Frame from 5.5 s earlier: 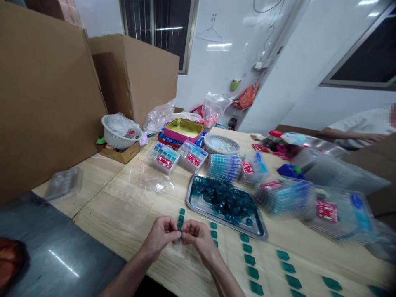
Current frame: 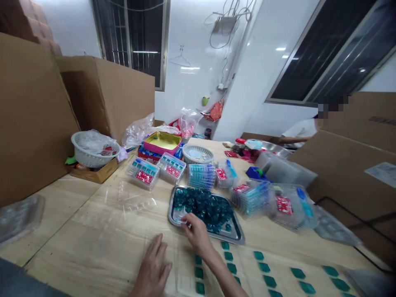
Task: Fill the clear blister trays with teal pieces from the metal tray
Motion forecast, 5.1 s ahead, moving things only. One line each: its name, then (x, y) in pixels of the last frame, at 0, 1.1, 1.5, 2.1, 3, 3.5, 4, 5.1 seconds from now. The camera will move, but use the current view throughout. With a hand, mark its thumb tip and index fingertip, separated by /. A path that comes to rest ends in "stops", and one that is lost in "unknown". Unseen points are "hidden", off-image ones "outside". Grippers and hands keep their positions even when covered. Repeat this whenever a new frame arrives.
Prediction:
teal piece: (184, 223) (166, 234) (163, 233) stops
teal piece: hidden hidden (182, 205) (168, 225) (165, 243) stops
teal piece: hidden hidden hidden hidden hidden (180, 208) (163, 237) (161, 249)
left hand: (165, 261)/(167, 244) (165, 232)/(168, 234) (163, 228)/(165, 235) (170, 222)/(166, 224) (162, 244)/(164, 242) (161, 239)/(164, 242) (165, 233)/(165, 235) (160, 257)/(165, 251)
right hand: (184, 223)/(180, 224) (171, 235)/(169, 236) (190, 209)/(183, 209) (173, 227)/(167, 227) unknown

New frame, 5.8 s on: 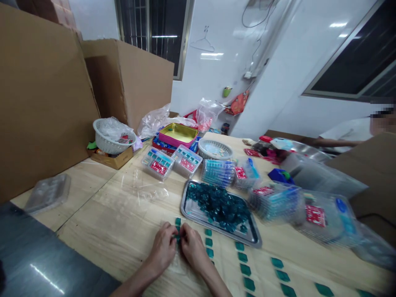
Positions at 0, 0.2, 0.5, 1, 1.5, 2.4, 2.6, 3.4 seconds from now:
teal piece: hidden hidden (193, 199) (178, 217) (173, 247) (172, 255) (172, 255) hidden
teal piece: hidden hidden hidden hidden hidden (194, 214) (181, 229) (175, 252)
left hand: (173, 240)/(180, 238) (173, 239)/(179, 243) (176, 245)/(180, 242) (175, 225)/(175, 225) (170, 251)/(174, 251) (167, 252)/(171, 254) (168, 253)/(173, 258) (176, 259)/(174, 249)
right hand: (185, 236)/(180, 238) (186, 235)/(180, 237) (194, 203)/(189, 200) (180, 214)/(182, 213) (177, 253)/(175, 253) (197, 219)/(195, 214) (184, 236)/(186, 230) (174, 261)/(179, 251)

